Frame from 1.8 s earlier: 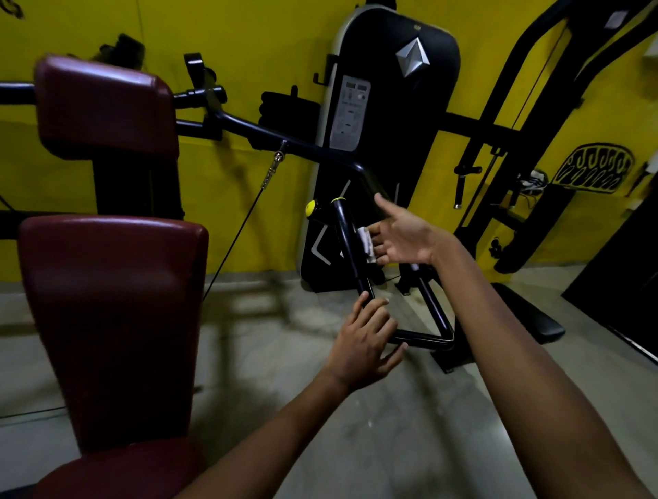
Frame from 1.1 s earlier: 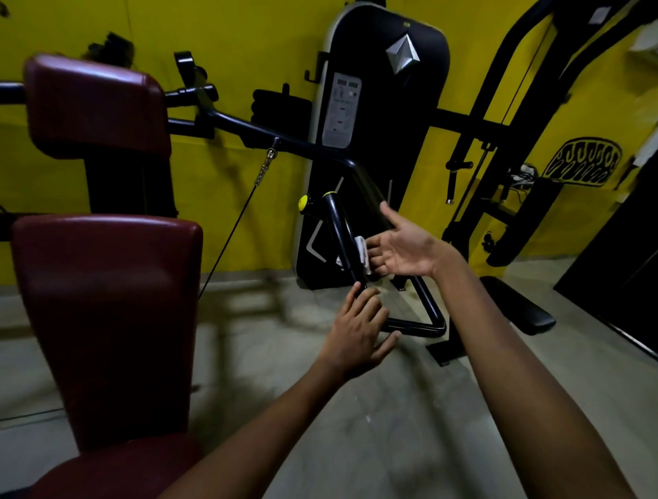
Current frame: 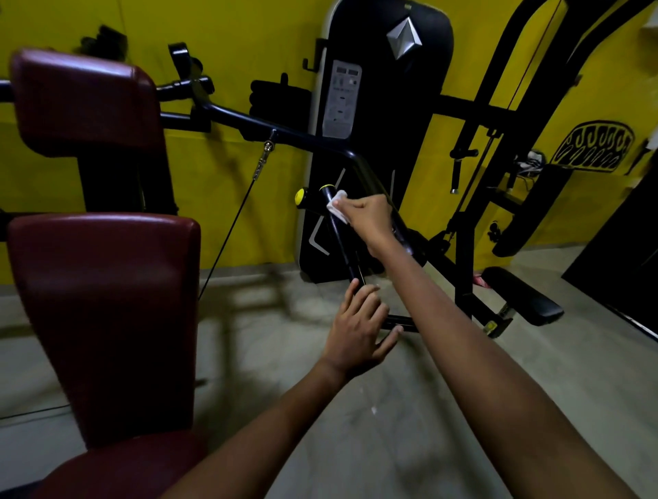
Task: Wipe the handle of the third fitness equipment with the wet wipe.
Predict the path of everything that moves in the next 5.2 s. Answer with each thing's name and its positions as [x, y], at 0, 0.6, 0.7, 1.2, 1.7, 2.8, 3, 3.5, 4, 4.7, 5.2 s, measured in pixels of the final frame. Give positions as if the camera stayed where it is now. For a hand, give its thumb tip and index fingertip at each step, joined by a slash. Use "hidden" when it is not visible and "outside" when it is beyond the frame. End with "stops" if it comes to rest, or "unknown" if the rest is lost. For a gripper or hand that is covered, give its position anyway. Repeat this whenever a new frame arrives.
white wet wipe: [337, 206] [348, 231] [343, 214] [334, 188] [314, 187] [316, 190] [321, 195] [320, 198] [361, 216] stops
left hand: [397, 321]/[380, 313] [397, 318]/[380, 313] [398, 319]/[380, 313] [381, 249]/[335, 207] [353, 239]/[321, 196] [358, 223]/[335, 177] [348, 241]/[326, 194] [345, 251]/[326, 209] [345, 249]/[326, 208] [348, 246]/[328, 205] [351, 244]/[329, 207]
right hand: [336, 202]/[339, 206] [345, 226]/[345, 224] [338, 212]/[341, 210] [334, 193]/[332, 187] [323, 184]/[313, 189] [326, 206]/[312, 190] [336, 210]/[320, 195] [331, 211]/[314, 197] [367, 223]/[352, 215] [365, 222]/[354, 210] [365, 221]/[356, 217]

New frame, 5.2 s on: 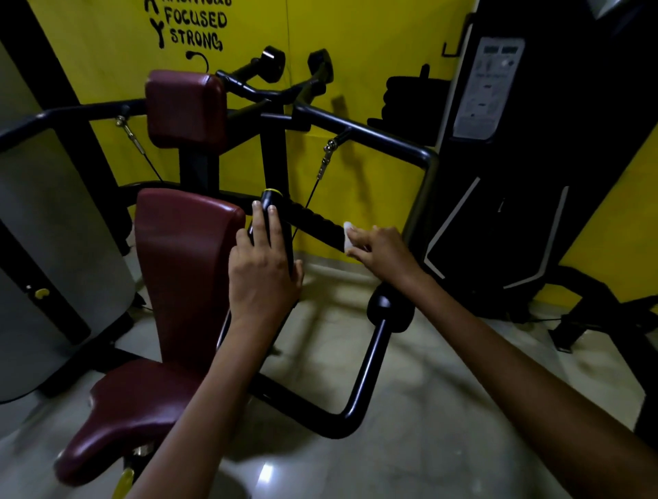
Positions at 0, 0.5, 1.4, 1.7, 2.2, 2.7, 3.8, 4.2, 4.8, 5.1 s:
white wet wipe: [349, 238] [342, 223] [276, 190] [275, 194] [288, 191] [303, 212] [351, 232] [369, 240] [344, 239] [346, 238]
right hand: [345, 243]/[344, 236] [326, 184]/[345, 228] [287, 156]/[265, 203] [283, 160]/[267, 193] [279, 150]/[282, 208] [296, 159]/[295, 217] [345, 191]/[342, 244] [347, 202]/[347, 227] [338, 253]/[337, 230] [353, 255]/[348, 241]

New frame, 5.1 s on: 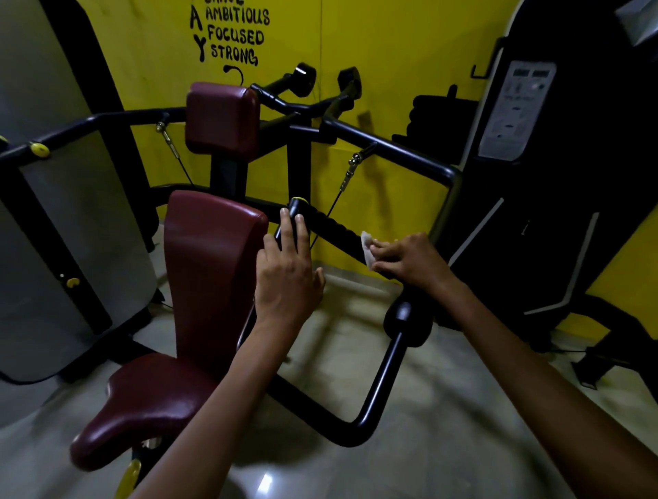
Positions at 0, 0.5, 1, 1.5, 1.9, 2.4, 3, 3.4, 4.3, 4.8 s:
white wet wipe: [367, 249] [354, 242] [345, 237] [317, 219] [318, 220] [359, 242] [388, 259] [358, 260] [310, 201] [301, 199]
left hand: [314, 271]/[287, 222] [316, 271]/[287, 222] [322, 265]/[288, 222] [315, 258]/[287, 223] [311, 256]/[288, 223] [308, 267]/[288, 224] [309, 263]/[287, 222] [309, 261]/[287, 224] [314, 268]/[288, 222] [312, 271]/[286, 223]
right hand: [372, 266]/[368, 252] [354, 250]/[355, 243] [348, 254]/[349, 234] [321, 233]/[320, 214] [320, 225]/[317, 205] [358, 254]/[357, 235] [385, 261]/[409, 271] [350, 206]/[352, 266] [318, 190]/[300, 208] [304, 178]/[287, 207]

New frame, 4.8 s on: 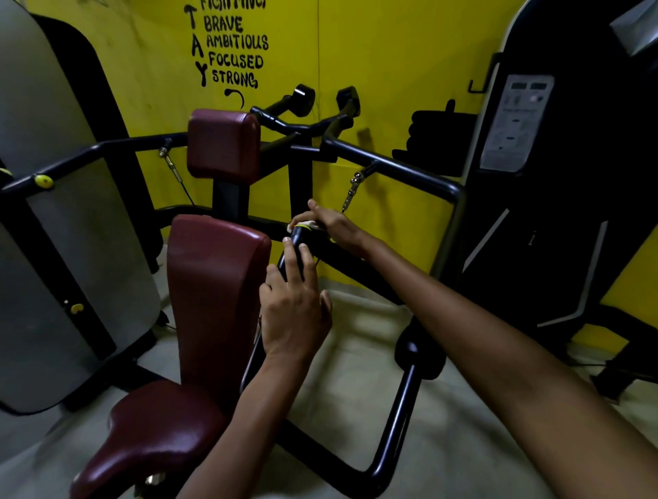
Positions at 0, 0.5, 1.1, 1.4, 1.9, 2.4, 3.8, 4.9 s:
white wet wipe: [304, 224] [287, 237] [336, 253] [328, 258] [325, 247] [325, 245] [397, 387] [248, 376]
left hand: [318, 300]/[290, 252] [321, 301]/[293, 252] [319, 303]/[292, 255] [317, 301]/[291, 255] [314, 302]/[291, 255] [316, 302]/[292, 256] [289, 345]/[303, 331] [219, 329]/[259, 315]
right hand: [307, 204]/[290, 232] [310, 204]/[291, 243] [344, 296]/[323, 259] [342, 295]/[325, 267] [342, 291]/[322, 256] [331, 279]/[313, 249] [404, 430]/[385, 392] [266, 412]/[246, 374]

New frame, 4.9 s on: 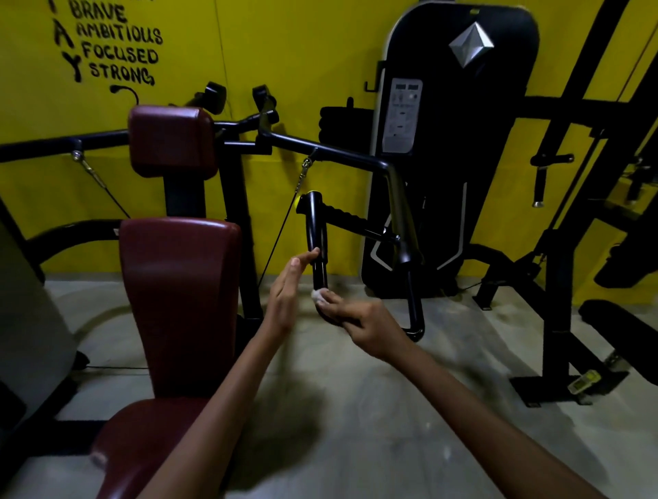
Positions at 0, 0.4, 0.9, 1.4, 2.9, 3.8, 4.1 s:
white wet wipe: [320, 296] [315, 239] [312, 243] [311, 221] [329, 217] [307, 220] [329, 212]
left hand: [300, 263]/[317, 252] [342, 300]/[343, 292] [343, 316]/[340, 302] [347, 308]/[333, 306] [352, 275]/[314, 237] [350, 276]/[311, 241] [349, 277]/[311, 243]
right hand: [341, 315]/[318, 296] [330, 256]/[312, 238] [326, 259]/[307, 250] [320, 234]/[303, 229] [322, 203]/[315, 209] [330, 186]/[308, 225] [338, 176]/[311, 217]

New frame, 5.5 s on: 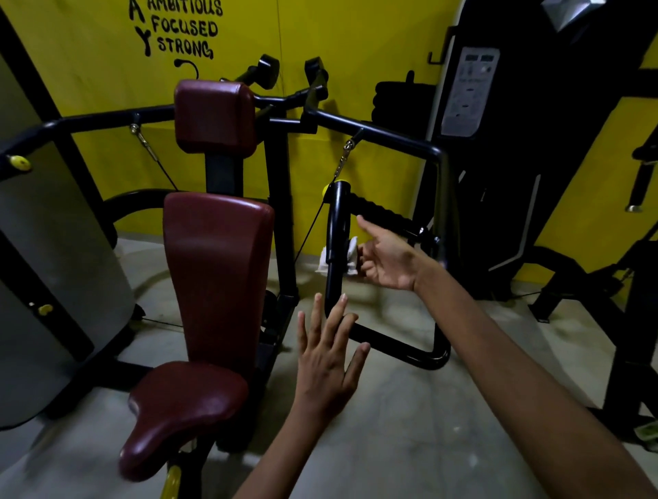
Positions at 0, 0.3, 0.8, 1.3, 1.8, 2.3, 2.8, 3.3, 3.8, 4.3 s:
white wet wipe: [340, 257] [351, 250] [355, 254] [325, 249] [325, 262] [325, 244] [320, 240] [326, 211] [330, 222] hidden
right hand: [360, 215]/[360, 251] [361, 212]/[355, 253] [370, 211]/[351, 256] [336, 259]/[325, 245] [336, 281]/[319, 256] [333, 244]/[324, 241] [332, 270]/[318, 255] [329, 231]/[323, 222] [337, 255]/[319, 232] [322, 185]/[330, 199]

